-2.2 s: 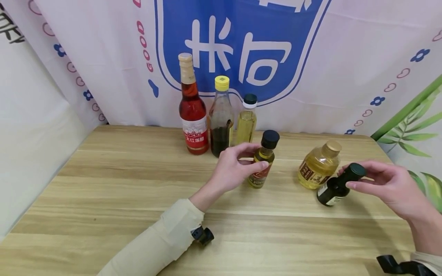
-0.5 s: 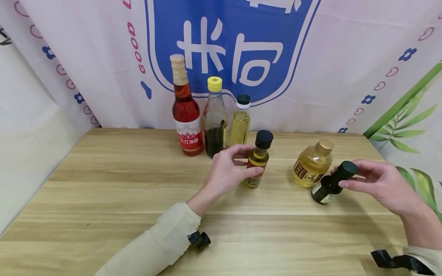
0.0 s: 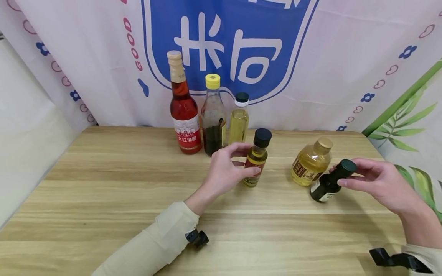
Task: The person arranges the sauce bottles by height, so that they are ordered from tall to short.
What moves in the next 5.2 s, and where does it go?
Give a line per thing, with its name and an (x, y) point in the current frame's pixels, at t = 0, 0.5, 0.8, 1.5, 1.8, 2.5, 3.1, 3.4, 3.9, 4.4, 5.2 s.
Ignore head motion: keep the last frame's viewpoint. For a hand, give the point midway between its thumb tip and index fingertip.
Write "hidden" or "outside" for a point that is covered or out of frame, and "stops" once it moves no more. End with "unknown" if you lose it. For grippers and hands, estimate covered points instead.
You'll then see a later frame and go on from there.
small oil bottle with red label and black cap: (256, 159) (256, 159) (256, 156) (261, 135) (263, 131) stops
left hand: (250, 157) (250, 156) (251, 153) (256, 133) (258, 130) (257, 129) (254, 128) stops

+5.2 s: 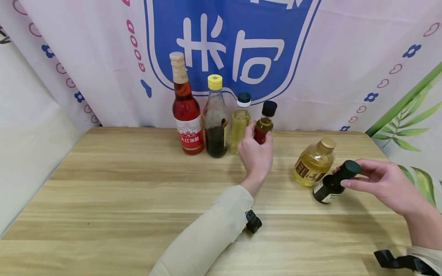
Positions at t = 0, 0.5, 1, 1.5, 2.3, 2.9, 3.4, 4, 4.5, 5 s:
left hand: (256, 126) (263, 125) (310, 144) (314, 152) (312, 155) (310, 157) (308, 158) (309, 158) (308, 158) (307, 155)

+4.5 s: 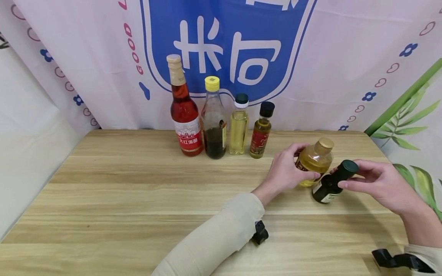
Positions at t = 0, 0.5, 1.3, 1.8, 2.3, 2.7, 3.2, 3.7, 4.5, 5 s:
squat yellow oil bottle with gold cap: (313, 163) (311, 159) (294, 140) (292, 138) (291, 137) stops
left hand: (307, 158) (305, 155) (288, 139) (285, 137) (283, 136) (284, 132) stops

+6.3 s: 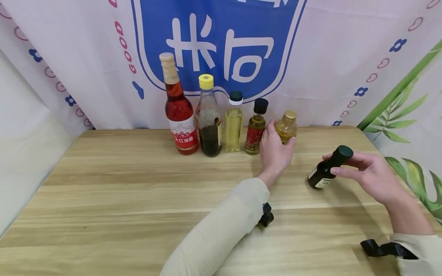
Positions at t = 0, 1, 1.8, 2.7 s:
small dark green bottle: (328, 169) (310, 138) stops
right hand: (322, 163) (303, 131) (299, 132) (299, 133)

